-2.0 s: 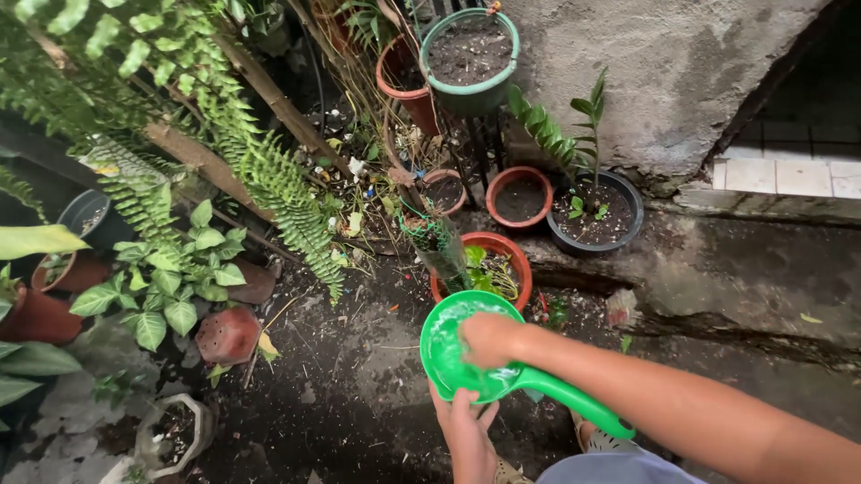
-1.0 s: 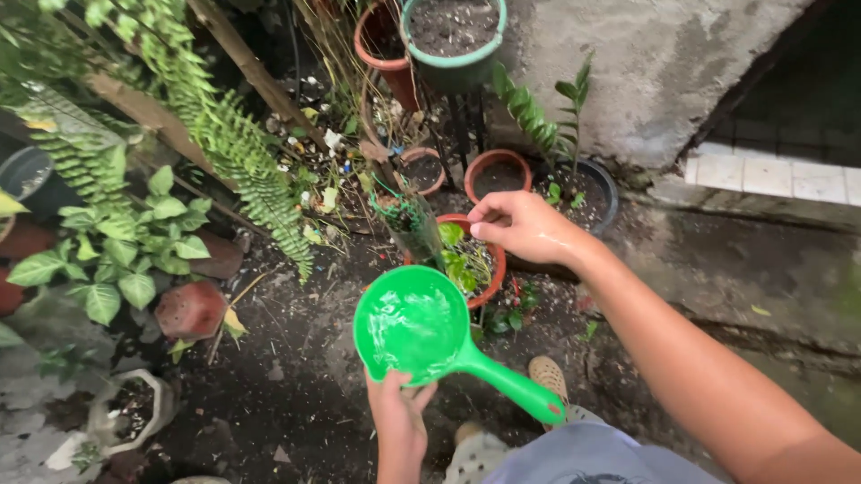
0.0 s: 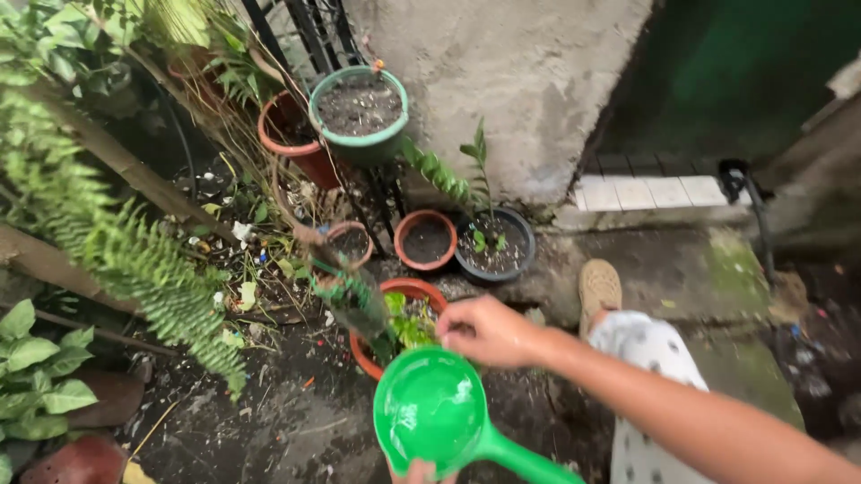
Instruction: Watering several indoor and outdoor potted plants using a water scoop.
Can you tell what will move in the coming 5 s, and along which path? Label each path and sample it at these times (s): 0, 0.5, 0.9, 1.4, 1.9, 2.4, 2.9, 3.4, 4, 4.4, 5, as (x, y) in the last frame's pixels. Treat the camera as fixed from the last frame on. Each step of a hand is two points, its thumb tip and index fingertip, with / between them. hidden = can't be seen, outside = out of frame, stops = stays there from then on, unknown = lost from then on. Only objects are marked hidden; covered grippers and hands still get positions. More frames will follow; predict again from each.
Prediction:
green plastic water scoop: (439, 412) (472, 402) (507, 398) (502, 406) (496, 393) (498, 385) (501, 383) (500, 382) (499, 377) (499, 381) (495, 382)
right hand: (447, 343)/(442, 336) (458, 329)/(454, 327) (485, 386)/(477, 378) (457, 378)/(471, 371) (477, 383)/(468, 370) (432, 345)/(421, 324) (463, 371)/(457, 358) (441, 348)/(436, 328) (468, 381)/(476, 373) (470, 372)/(462, 359) (439, 343)/(426, 319)

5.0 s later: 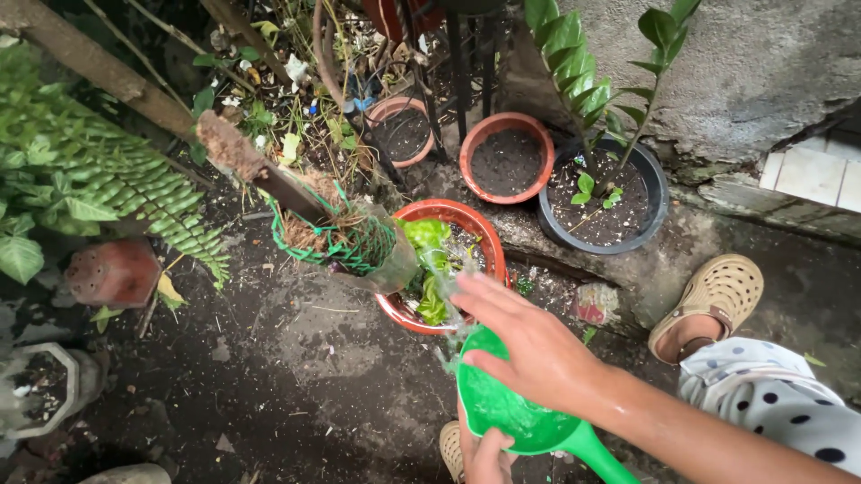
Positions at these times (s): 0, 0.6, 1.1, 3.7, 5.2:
green plastic water scoop: (530, 398) (520, 396) (501, 405) (434, 337) (377, 473)
left hand: (505, 443)/(471, 367) (493, 443)/(459, 376) (477, 455)/(443, 388) (399, 401)/(364, 351) outside/(287, 454)
right hand: (472, 356)/(464, 312) (488, 381)/(508, 372) (486, 405)/(481, 378) (372, 441)/(380, 414) (179, 285)/(252, 287)

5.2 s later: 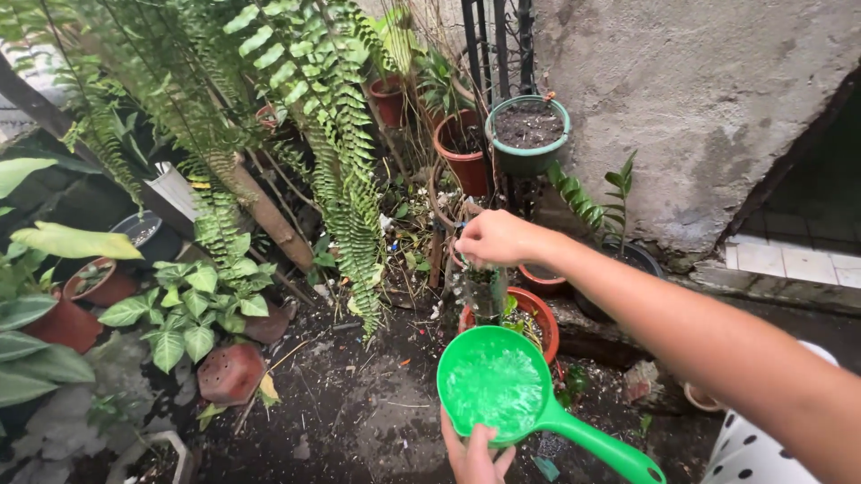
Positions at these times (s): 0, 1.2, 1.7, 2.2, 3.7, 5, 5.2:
green plastic water scoop: (507, 395) (498, 396) (513, 394) (513, 392) (512, 395) (572, 369) (572, 350)
left hand: (488, 423)/(445, 400) (481, 424)/(442, 405) (495, 419)/(457, 397) (496, 420)/(457, 398) (494, 424)/(459, 403) (546, 387)/(538, 363) (548, 362)/(539, 344)
right hand: (459, 247)/(471, 258) (502, 319)/(505, 324) (477, 315)/(505, 336) (498, 394)/(500, 389) (501, 279)/(505, 277) (601, 347)/(582, 331) (602, 328)/(580, 315)

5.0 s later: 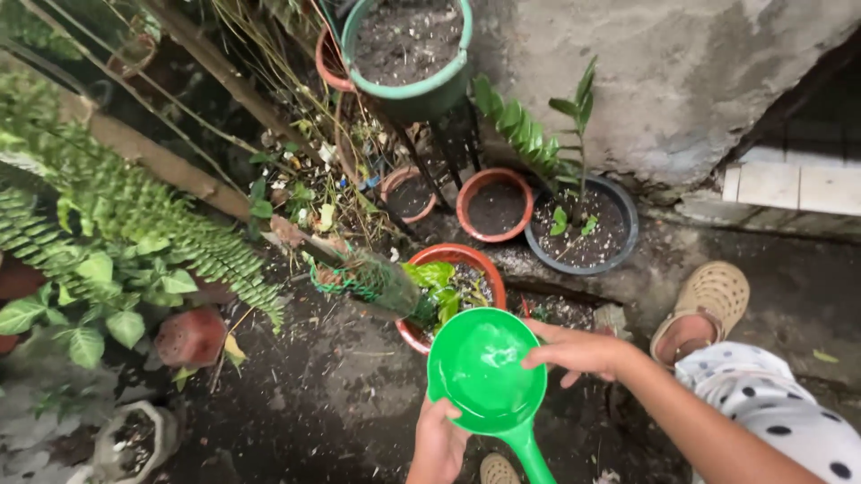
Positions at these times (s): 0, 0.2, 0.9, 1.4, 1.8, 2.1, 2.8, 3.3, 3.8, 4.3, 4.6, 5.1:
green plastic water scoop: (491, 383) (492, 359) (470, 344) (505, 309) (518, 300) (512, 298) (524, 280) (512, 294) (510, 297) (519, 275) (522, 278) (510, 290)
left hand: (457, 409)/(456, 368) (460, 379)/(457, 346) (492, 323)/(486, 334) (421, 255)/(409, 256) (484, 270)/(477, 265) (534, 290)/(521, 302) (435, 259)/(414, 267) (529, 308)/(516, 289) (497, 253)/(488, 263) (445, 276)/(435, 281) (492, 267)/(482, 263) (539, 288)/(527, 297)
right hand: (522, 365)/(509, 328) (526, 338)/(508, 308) (510, 333)/(499, 307) (540, 303)/(536, 264) (553, 289)/(549, 259) (550, 287)/(545, 260) (565, 272)/(557, 246) (552, 283)/(540, 257) (544, 285)/(534, 267) (559, 269)/(551, 247) (559, 269)/(551, 245) (550, 281)/(540, 257)

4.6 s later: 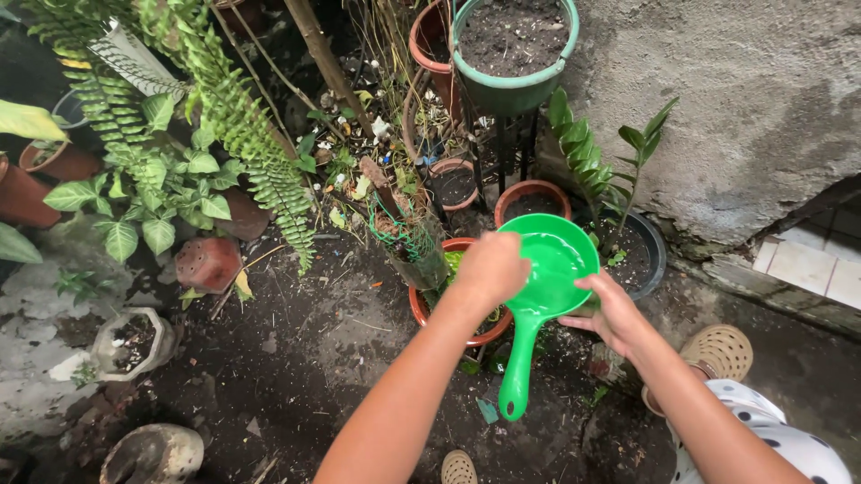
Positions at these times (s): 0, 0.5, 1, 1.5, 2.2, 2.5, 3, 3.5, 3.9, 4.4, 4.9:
green plastic water scoop: (541, 281) (527, 289) (540, 280) (565, 273) (572, 266) (581, 260) (569, 272) (564, 275) (576, 262) (554, 276) (545, 286)
left hand: (519, 260)/(510, 255) (552, 295)/(538, 302) (488, 234)/(475, 239) (557, 256)/(551, 238) (543, 193)/(529, 214) (501, 209)/(475, 208) (590, 269)/(574, 265) (583, 266)/(561, 275) (478, 275)/(467, 281) (556, 267)/(552, 265) (574, 265)/(557, 277)
right hand: (579, 280)/(575, 259) (567, 288)/(562, 267) (581, 281)/(578, 256) (605, 275)/(597, 269) (617, 274)/(602, 265) (627, 271)/(616, 261) (619, 278)/(613, 255) (608, 280)/(599, 266) (621, 270)/(615, 256) (600, 281)/(597, 259) (588, 285)/(582, 260)

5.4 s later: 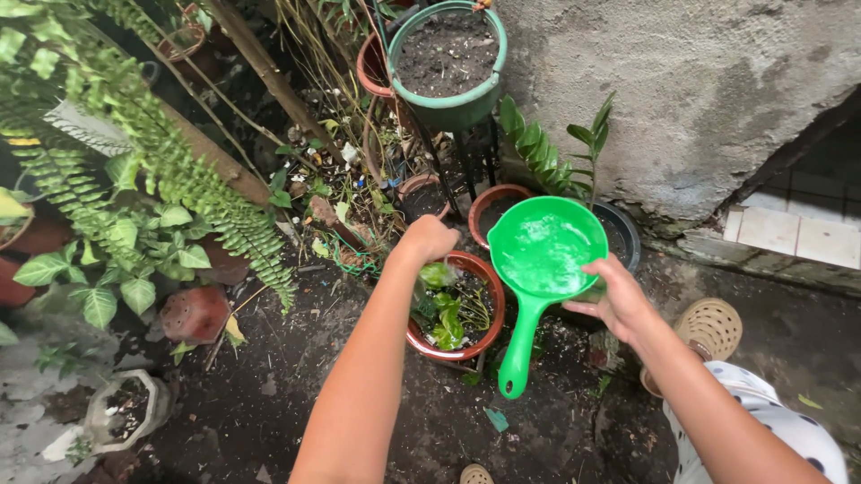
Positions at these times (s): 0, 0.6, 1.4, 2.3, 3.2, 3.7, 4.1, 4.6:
green plastic water scoop: (543, 262) (529, 273) (551, 253) (521, 276) (542, 256) (508, 300) (445, 391) (434, 427)
left hand: (453, 235)/(439, 248) (537, 255)/(534, 255) (479, 240)/(476, 261) (535, 281)/(522, 278) (473, 280)/(459, 288) (480, 320)/(489, 320) (426, 415)/(436, 400) (417, 451)/(413, 435)
right hand: (587, 267)/(581, 248) (569, 273)/(566, 252) (592, 259)/(584, 249) (560, 270)/(548, 265) (586, 258)/(577, 244) (550, 304)/(539, 294) (482, 387)/(501, 338) (420, 428)/(433, 445)

